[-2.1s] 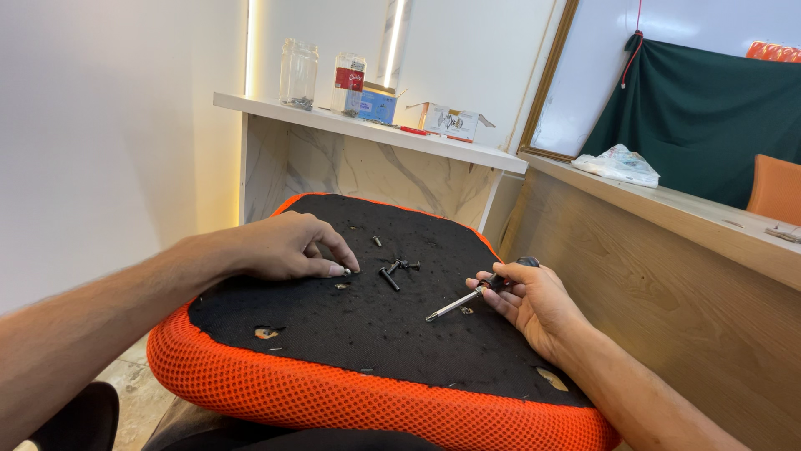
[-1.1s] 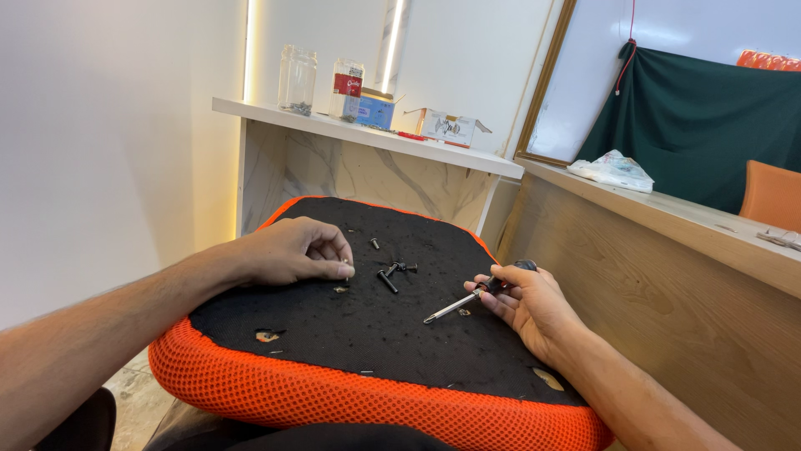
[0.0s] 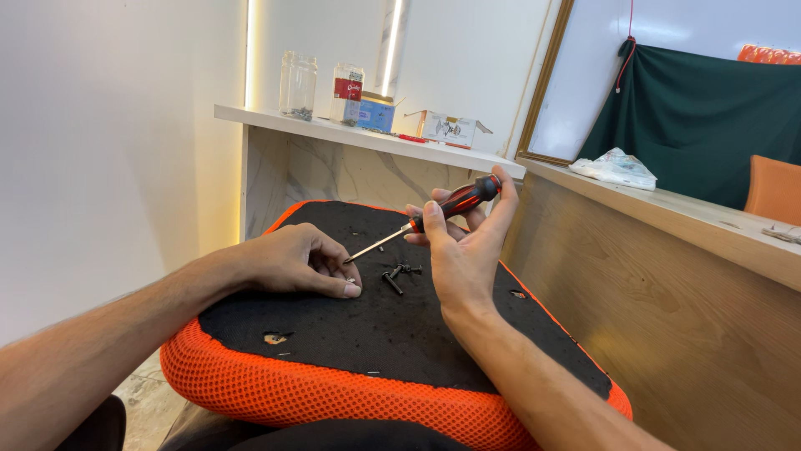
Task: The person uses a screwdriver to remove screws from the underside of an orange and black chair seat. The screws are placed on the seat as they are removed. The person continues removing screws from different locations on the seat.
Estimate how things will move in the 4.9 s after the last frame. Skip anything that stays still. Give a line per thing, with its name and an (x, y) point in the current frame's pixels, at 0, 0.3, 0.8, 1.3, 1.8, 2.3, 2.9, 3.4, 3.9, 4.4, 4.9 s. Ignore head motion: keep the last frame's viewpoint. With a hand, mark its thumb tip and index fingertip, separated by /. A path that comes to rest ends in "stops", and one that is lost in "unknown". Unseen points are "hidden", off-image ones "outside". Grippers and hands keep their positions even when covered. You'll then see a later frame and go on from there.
red and black screwdriver: (423, 222) (430, 233) (415, 223) (361, 207) (387, 218) (391, 222) (376, 212) (389, 222) (394, 223) stops
left hand: (353, 295)/(351, 292) (354, 297)/(353, 292) (352, 297)/(353, 292) (327, 262)/(350, 249) (334, 250)/(352, 235) (368, 271)/(372, 246) (357, 268)/(368, 227) (338, 269)/(333, 253) (343, 273)/(340, 259) stops
right hand: (433, 208)/(494, 169) (440, 219)/(503, 178) (412, 216)/(474, 154) (345, 186)/(377, 114) (403, 198)/(373, 203) (404, 209)/(382, 207) (384, 205)/(367, 205) (404, 205)/(377, 203) (421, 200)/(389, 203) (412, 198)/(393, 193) (420, 195)/(394, 191)

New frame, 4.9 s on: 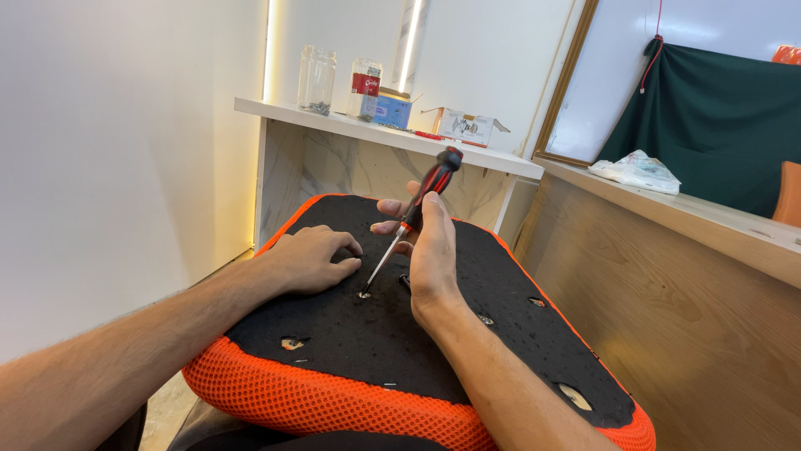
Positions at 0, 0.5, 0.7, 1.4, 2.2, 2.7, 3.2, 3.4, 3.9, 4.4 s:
right hand: (436, 191)/(409, 187) (396, 203)/(417, 193) (418, 210)/(415, 191) (425, 191)/(406, 194) (435, 196)/(411, 194) (433, 192)/(406, 191) (437, 193)/(416, 191) (421, 192)/(400, 191) stops

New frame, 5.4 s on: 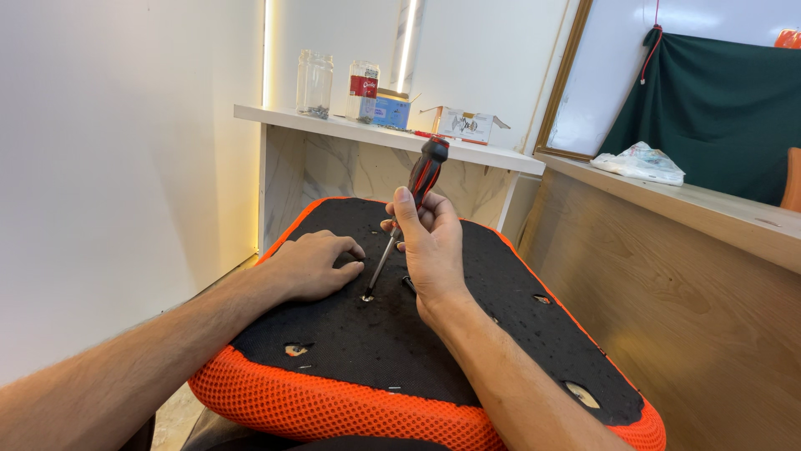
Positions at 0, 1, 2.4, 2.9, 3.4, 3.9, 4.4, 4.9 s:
right hand: (408, 191)/(400, 198) (411, 193)/(407, 200) (422, 191)/(402, 194) (404, 195)/(400, 198) (422, 203)/(407, 187) (434, 197)/(411, 196) stops

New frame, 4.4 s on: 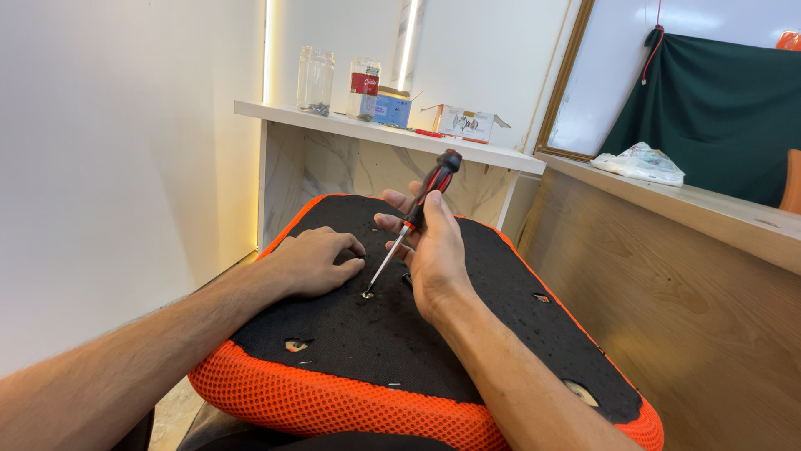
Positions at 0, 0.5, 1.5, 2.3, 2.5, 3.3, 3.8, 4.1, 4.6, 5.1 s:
red and black screwdriver: (412, 219) (410, 219) (409, 218) (417, 222) (414, 223) (425, 231) (425, 230) (407, 214) stops
right hand: (438, 190)/(413, 188) (434, 189)/(409, 189) (433, 189)/(402, 190) (421, 194)/(411, 199) (440, 194)/(413, 192) (448, 194)/(424, 197) (430, 196)/(420, 201) (418, 189)/(408, 193) stops

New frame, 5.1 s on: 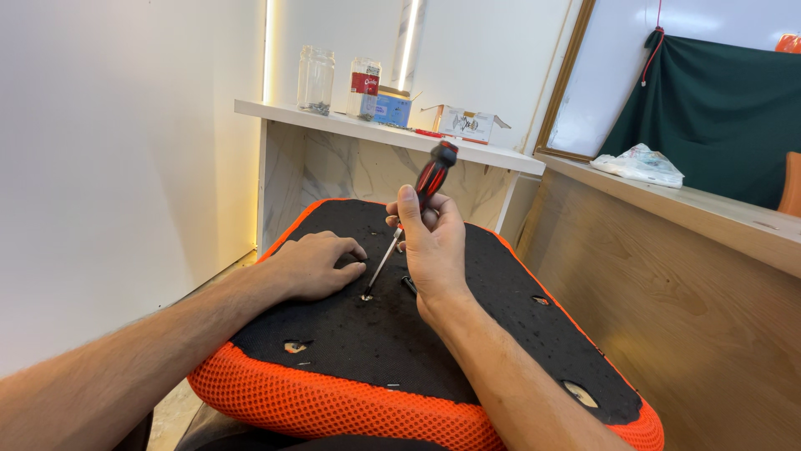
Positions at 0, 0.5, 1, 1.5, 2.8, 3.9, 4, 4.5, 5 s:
red and black screwdriver: (409, 214) (408, 216) (402, 211) (416, 219) (405, 216) (420, 231) (413, 230) (397, 238) (441, 243)
left hand: (360, 271)/(359, 259) (360, 270)/(358, 259) (360, 270)/(359, 258) (360, 268)/(358, 256) (379, 283)/(368, 264) (375, 278)/(367, 261) (375, 279)/(369, 260) (373, 281)/(370, 266) (384, 286)/(368, 265)
right hand: (410, 188)/(402, 198) (415, 189)/(405, 194) (400, 194)/(400, 196) (412, 188)/(406, 197) (417, 191)/(402, 190) (417, 196)/(413, 200) (433, 195)/(412, 198) (423, 200)/(403, 206) (476, 210)/(452, 213)

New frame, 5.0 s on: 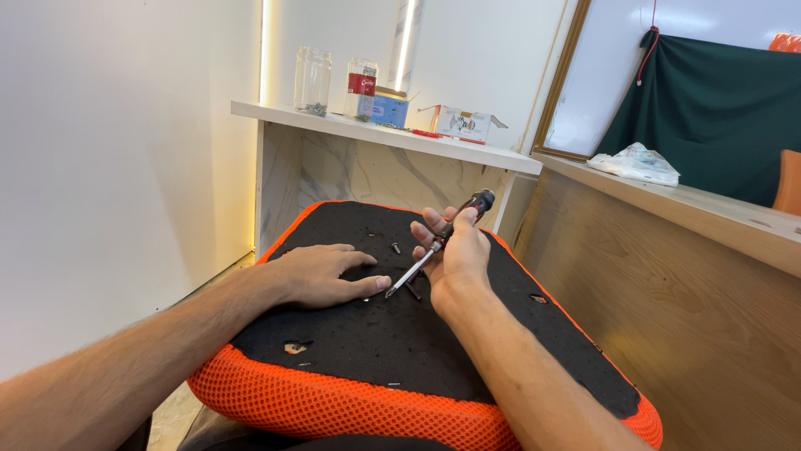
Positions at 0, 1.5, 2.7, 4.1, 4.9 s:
red and black screwdriver: (439, 242) (553, 282) (541, 277) stops
orange and black chair seat: (412, 323) (397, 312) (380, 308) stops
dark metal screw: (413, 292) (413, 292) (383, 264) hidden hidden
left hand: (383, 285)/(366, 264) (396, 288)/(393, 265) (372, 271)/(353, 269) (410, 311)/(407, 300) (399, 307)/(401, 295)
right hand: (474, 209)/(450, 212) (572, 244)/(556, 266) (568, 238)/(546, 256) stops

